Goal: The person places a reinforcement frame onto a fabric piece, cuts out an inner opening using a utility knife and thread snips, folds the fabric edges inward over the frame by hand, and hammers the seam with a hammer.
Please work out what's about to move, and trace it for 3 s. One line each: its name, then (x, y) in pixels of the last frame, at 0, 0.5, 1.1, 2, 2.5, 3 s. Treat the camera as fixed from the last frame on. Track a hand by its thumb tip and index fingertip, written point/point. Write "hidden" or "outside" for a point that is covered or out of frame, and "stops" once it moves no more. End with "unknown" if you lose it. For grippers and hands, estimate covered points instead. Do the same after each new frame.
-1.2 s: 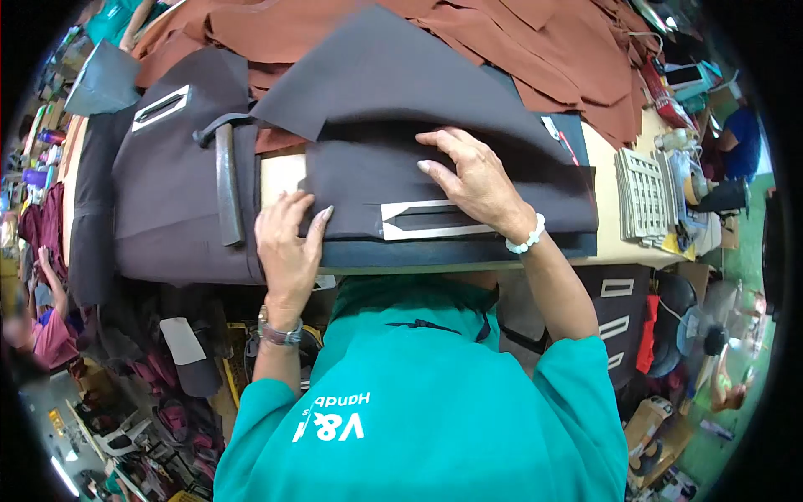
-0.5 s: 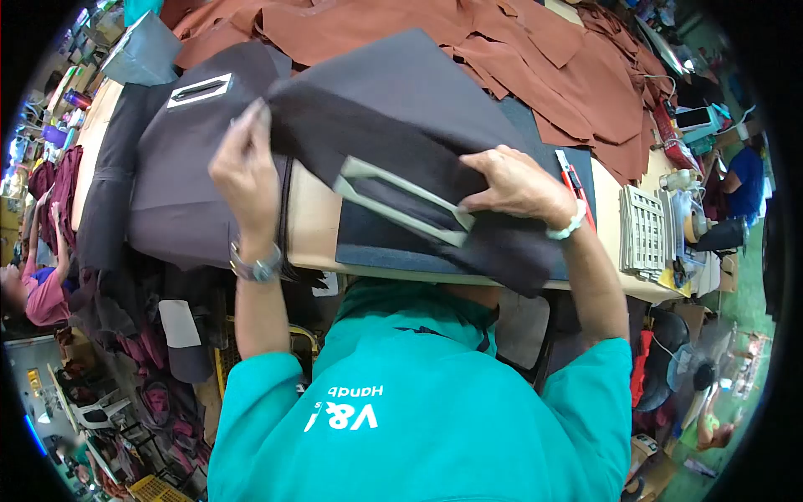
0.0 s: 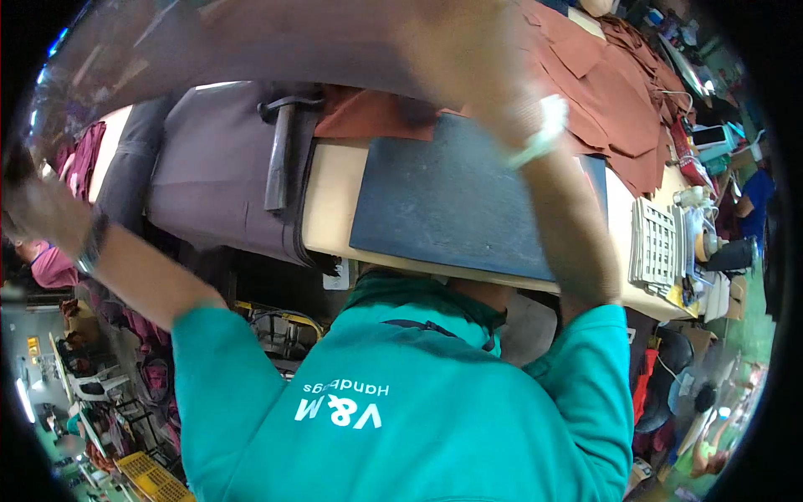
dark fabric piece with white reinforcement frame: (263, 44) (227, 384) (230, 166) (240, 138) stops
claw hammer: (281, 148) (281, 148) hidden hidden hidden (297, 156)
left hand: (70, 149)/(58, 143) (119, 366)/(120, 367) (137, 101)/(138, 95) (191, 77)/(170, 75) (235, 75)/(214, 70) unknown
right hand: (396, 40)/(399, 26) (239, 427)/(254, 418) (301, 72)/(302, 69) (301, 49)/(314, 31) (319, 85)/(321, 82) (300, 145)/(294, 137)

